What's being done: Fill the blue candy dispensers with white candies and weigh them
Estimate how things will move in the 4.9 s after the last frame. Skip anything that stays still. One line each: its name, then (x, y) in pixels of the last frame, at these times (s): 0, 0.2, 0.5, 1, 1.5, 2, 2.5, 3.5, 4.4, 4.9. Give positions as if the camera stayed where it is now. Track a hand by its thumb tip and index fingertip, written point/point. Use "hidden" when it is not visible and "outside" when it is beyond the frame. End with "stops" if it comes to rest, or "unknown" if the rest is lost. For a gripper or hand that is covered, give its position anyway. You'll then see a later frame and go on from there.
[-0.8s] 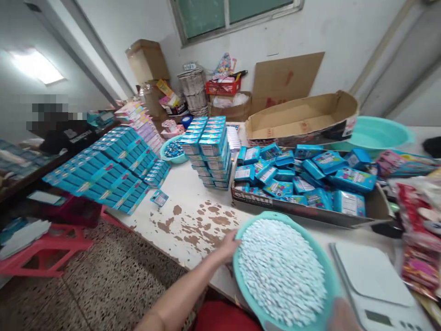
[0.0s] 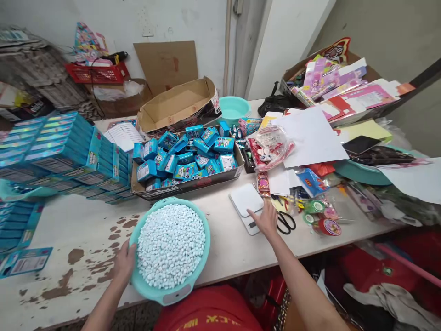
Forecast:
teal basket of white candies: (171, 246) (172, 248) (172, 247) (156, 247) stops
white digital scale: (250, 208) (250, 209) (233, 219) (217, 224) stops
blue candy dispenser: hidden hidden hidden hidden hidden hidden hidden (215, 150) (242, 236) (188, 265)
left hand: (133, 242)/(131, 238) (133, 243)/(131, 239) (133, 244)/(131, 240) (120, 236)/(116, 236) (120, 238)/(117, 238) (156, 224)/(154, 213) (158, 231)/(158, 229) (159, 229)/(158, 230) (155, 235)/(159, 230) (182, 213)/(182, 212)
right hand: (251, 208)/(265, 199) (254, 200)/(260, 198) (239, 211)/(244, 209) (229, 244)/(229, 238) (226, 251)/(225, 246) (227, 250)/(243, 236) (226, 248)/(231, 237) (211, 158)/(218, 142) (242, 231)/(243, 228) (185, 258)/(184, 253)

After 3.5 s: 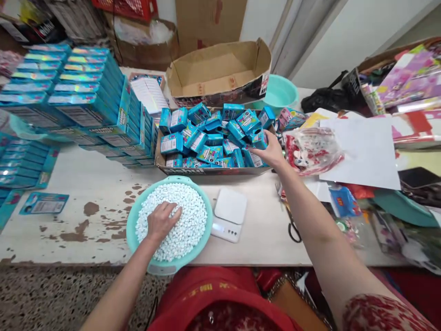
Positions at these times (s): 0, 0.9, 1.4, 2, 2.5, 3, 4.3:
teal basket of white candies: (170, 222) (170, 222) (171, 222) (146, 224) (148, 227) stops
white digital scale: (229, 215) (229, 215) (229, 215) (229, 215) (224, 218) (214, 219) (214, 219)
blue candy dispenser: (258, 139) (262, 236) (208, 252) (190, 239) (243, 215) (237, 225) (204, 250)
left hand: (179, 207)/(177, 207) (177, 214)/(180, 209) (205, 197)/(204, 196) (181, 188)/(179, 185) (232, 193)/(226, 192) (223, 222)/(236, 207) (179, 237)/(181, 231)
right hand: (250, 148)/(263, 130) (264, 232)/(264, 228) (207, 245)/(203, 237) (190, 234)/(188, 227) (244, 211)/(242, 206) (241, 212)/(237, 211) (207, 251)/(212, 230)

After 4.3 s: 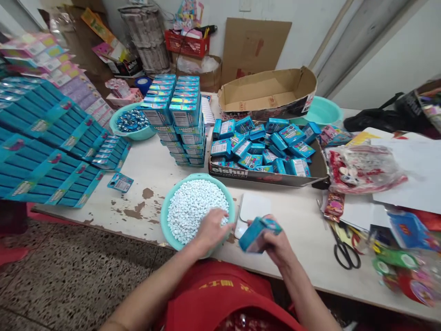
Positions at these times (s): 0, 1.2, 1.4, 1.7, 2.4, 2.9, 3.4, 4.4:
blue candy dispenser: (260, 235) (212, 214) (212, 213) (214, 212) (214, 212) (230, 215) (225, 214) (213, 212)
left hand: (234, 220)/(231, 219) (197, 187)/(198, 192) (201, 185)/(201, 193) (201, 181)/(204, 190) (202, 182)/(205, 183) (215, 194)/(215, 191) (205, 191)/(203, 198) (200, 184)/(202, 191)
right hand: (266, 234)/(265, 221) (207, 215)/(209, 208) (209, 214)/(210, 206) (209, 212)/(211, 204) (205, 212)/(210, 205) (222, 220)/(227, 208) (218, 218)/(224, 209) (206, 215)/(209, 206)

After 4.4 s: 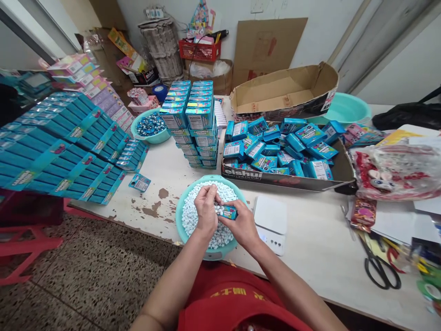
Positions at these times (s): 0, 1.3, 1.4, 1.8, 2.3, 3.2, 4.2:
blue candy dispenser: (227, 212) (245, 214) (246, 215) (231, 217) (229, 213) (275, 206) (278, 207)
left hand: (215, 185)/(216, 191) (225, 204)/(224, 204) (226, 204)/(224, 208) (213, 191)/(215, 197) (217, 185)/(217, 193) (218, 202)/(218, 197) (233, 196)/(233, 193)
right hand: (220, 215)/(223, 206) (237, 220)/(243, 208) (238, 220)/(244, 209) (223, 220)/(228, 211) (221, 216)/(225, 207) (267, 208)/(272, 203) unknown

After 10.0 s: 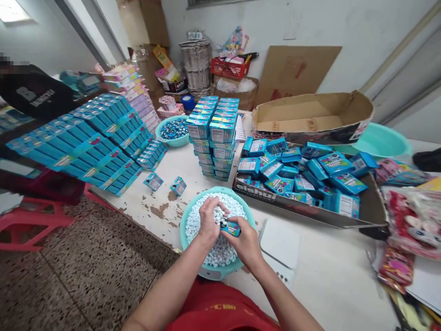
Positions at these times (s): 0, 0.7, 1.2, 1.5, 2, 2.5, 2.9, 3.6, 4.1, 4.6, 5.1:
blue candy dispenser: (231, 228) (230, 224) (232, 224) (246, 229) (246, 229) (229, 227) (233, 227) (235, 227) (238, 226) (266, 230) (287, 237)
left hand: (219, 197)/(220, 205) (224, 195)/(225, 205) (229, 198)/(231, 202) (228, 198)/(228, 199) (228, 205)/(226, 211) (216, 198)/(217, 205) (222, 196)/(225, 205) (226, 193)/(227, 200) (230, 195)/(232, 200) (228, 206)/(227, 205) (232, 217)/(226, 209)
right hand: (224, 229)/(227, 221) (224, 224)/(228, 216) (225, 224)/(228, 218) (239, 232)/(243, 220) (240, 230)/(245, 222) (223, 229)/(226, 219) (228, 226)/(231, 219) (229, 224)/(232, 217) (231, 225)/(235, 216) (268, 231)/(274, 223) (320, 212)/(335, 209)

